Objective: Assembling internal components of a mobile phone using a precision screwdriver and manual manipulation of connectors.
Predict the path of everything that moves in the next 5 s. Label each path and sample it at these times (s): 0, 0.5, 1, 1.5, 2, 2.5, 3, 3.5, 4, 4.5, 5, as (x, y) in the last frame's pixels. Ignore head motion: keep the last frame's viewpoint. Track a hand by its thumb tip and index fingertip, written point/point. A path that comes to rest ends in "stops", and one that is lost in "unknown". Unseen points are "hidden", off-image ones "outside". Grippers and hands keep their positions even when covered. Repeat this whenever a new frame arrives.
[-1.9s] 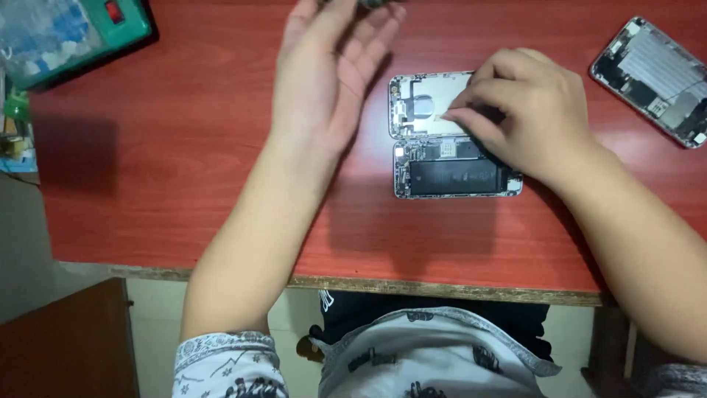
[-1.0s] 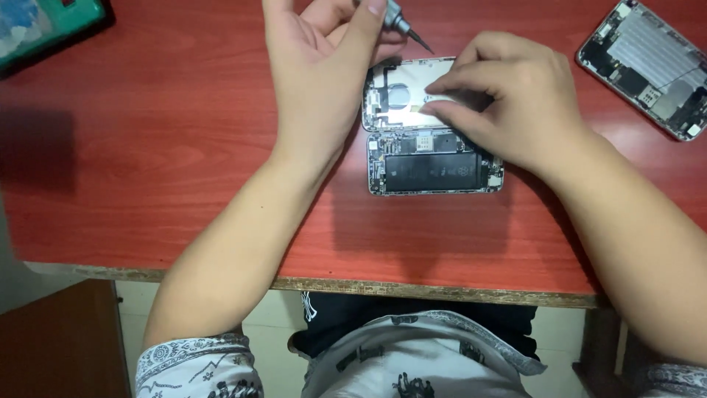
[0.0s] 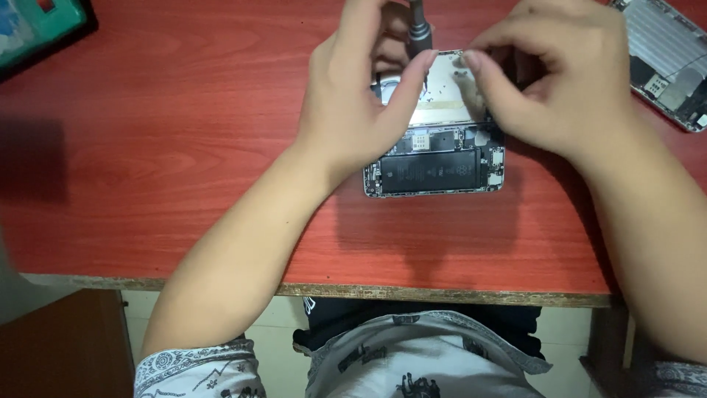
gray precision screwdriver: (420, 33) (423, 31) (427, 37) (433, 45) (427, 37) (435, 43) (436, 40) (461, 67) (476, 94) (484, 98) (486, 101)
left hand: (430, 56)/(410, 5) (436, 58)/outside (444, 67)/outside (448, 74)/outside (443, 65)/outside (449, 74)/outside (450, 69)/outside (468, 95)/(461, 18) (478, 118)/(497, 52) (483, 123)/(505, 58) (489, 124)/(510, 60)
right hand: (471, 53)/(475, 60) (433, 85)/(443, 87) (434, 90)/(445, 84) (436, 92)/(448, 92) (444, 93)/(455, 78) (446, 90)/(456, 89) (464, 79)/(464, 60) (494, 109)/(541, 119) (491, 136)/(535, 119) stops

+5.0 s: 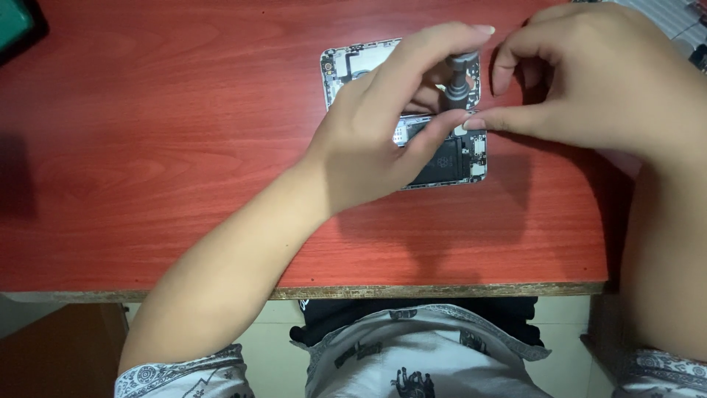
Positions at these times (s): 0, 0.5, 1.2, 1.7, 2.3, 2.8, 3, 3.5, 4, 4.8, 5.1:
gray precision screwdriver: (458, 88) (453, 81) (451, 79) (442, 70) (462, 95) (463, 99) (465, 103) hidden hidden hidden hidden
left hand: (464, 113)/(480, 41) (458, 103)/(459, 29) (459, 104)/(455, 22) (454, 100)/(440, 3) (461, 115)/(485, 53) (456, 116)/(486, 59) (461, 119)/(490, 66) (502, 142)/(497, 153) (509, 140)/(496, 155) (491, 124)/(489, 153) (506, 144)/(501, 155)
right hand: (475, 123)/(515, 102) (473, 141)/(472, 123) (460, 129)/(473, 132) (454, 131)/(463, 129) (480, 128)/(508, 128) (485, 126)/(510, 128) (481, 129)/(508, 130) (489, 127)/(513, 132) (485, 127)/(523, 130) (506, 123)/(511, 129) (480, 125)/(517, 132)

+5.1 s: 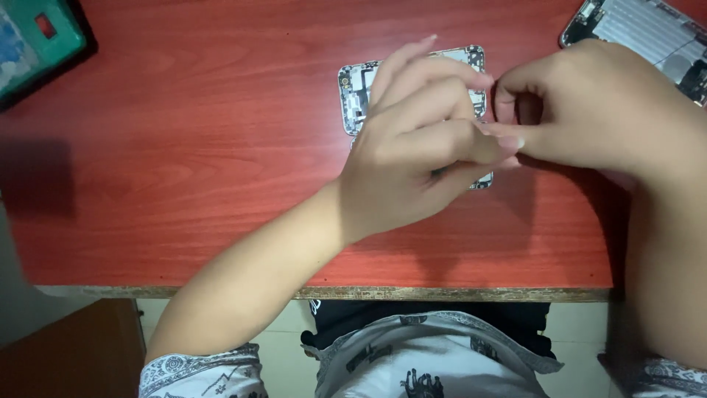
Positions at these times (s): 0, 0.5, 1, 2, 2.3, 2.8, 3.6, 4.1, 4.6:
gray precision screwdriver: hidden (415, 40) (414, 42) (414, 39) (417, 46) (442, 73) (438, 67) (379, 25) (442, 83)
left hand: (507, 147)/(503, 156) (417, 61)/(405, 3) (422, 67)/(404, 1) (430, 66)/outside (439, 73)/outside (452, 91)/(446, 25) (449, 89)/(439, 9) (376, 25)/outside (446, 106)/(459, 39)
right hand: (487, 133)/(522, 140) (479, 137)/(530, 143) (468, 113)/(493, 107) (448, 111)/(455, 85) (438, 114)/(454, 100) (457, 113)/(485, 119) (452, 113)/(466, 119) (491, 66)/(502, 75) (472, 131)/(523, 135)

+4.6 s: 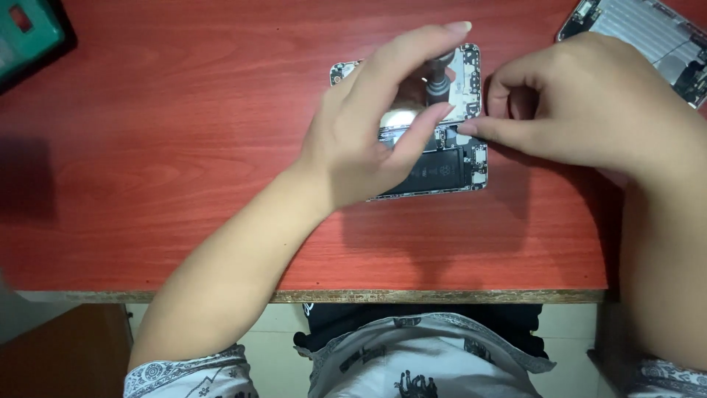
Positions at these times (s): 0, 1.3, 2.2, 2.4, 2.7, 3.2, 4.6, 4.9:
gray precision screwdriver: (437, 84) (442, 86) (452, 109) (455, 122) (456, 115) (384, 35) (392, 33) (393, 30)
left hand: (441, 107)/(455, 39) (444, 111)/(462, 45) (431, 112)/(465, 104) (474, 116)/(466, 116) (471, 132)/(498, 84) (396, 56)/outside (410, 51)/outside (413, 57)/outside
right hand: (467, 132)/(519, 137) (469, 133)/(522, 134) (471, 129)/(521, 135) (469, 131)/(520, 140) (475, 131)/(524, 135) (471, 132)/(521, 136) (418, 100)/(423, 100) (419, 97)/(431, 99)

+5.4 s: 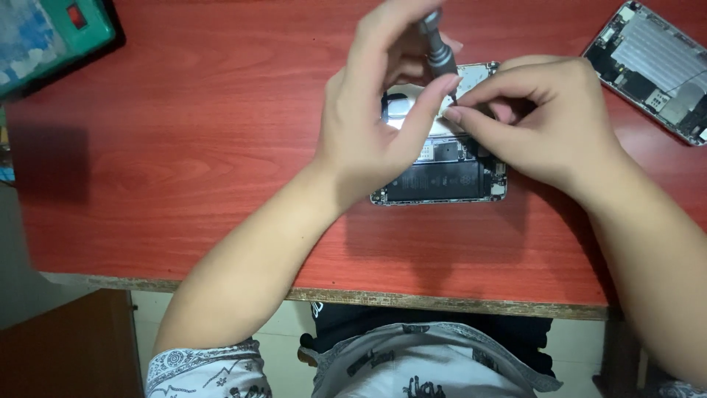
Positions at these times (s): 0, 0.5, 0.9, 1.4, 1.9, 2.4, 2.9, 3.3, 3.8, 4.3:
gray precision screwdriver: (440, 55) (451, 69) (430, 52) (411, 41) (467, 95) (485, 103) (485, 103) (491, 106) (469, 86) (473, 88)
left hand: (452, 81)/(431, 6) (462, 92)/(456, 15) (449, 82)/(402, 2) (425, 61)/outside (485, 127)/(458, 37) (499, 132)/(486, 53) (497, 129)/(487, 54) (501, 133)/(498, 63) (490, 116)/(453, 37) (491, 116)/(463, 33)
right hand: (447, 109)/(460, 116) (455, 107)/(465, 121) (510, 59)/(509, 60) (501, 123)/(535, 132) (496, 141)/(543, 146) (499, 137)/(532, 142) (502, 141)/(531, 143) (500, 138)/(533, 145) (505, 156)/(501, 148) (491, 149)/(506, 153)

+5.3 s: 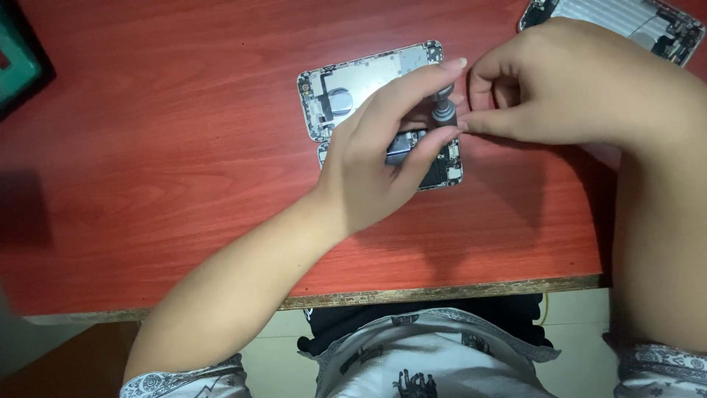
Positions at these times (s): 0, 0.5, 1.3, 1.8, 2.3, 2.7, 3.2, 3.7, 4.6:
gray precision screwdriver: (444, 108) (448, 112) hidden hidden hidden hidden (320, 28) (351, 42) (359, 53)
left hand: (450, 128)/(451, 72) (455, 131)/(462, 76) (452, 128)/(484, 134) (510, 168)/(498, 163) (486, 142)/(501, 169) (484, 142)/(502, 96) (335, 36)/outside (374, 59)/(331, 6) (392, 77)/(328, 3)
right hand: (470, 120)/(500, 130) (473, 117)/(503, 128) (485, 123)/(498, 126) (491, 130)/(501, 129) (470, 122)/(503, 126) (482, 111)/(513, 123) (462, 95)/(504, 113) (453, 82)/(454, 73) (403, 111)/(412, 108)

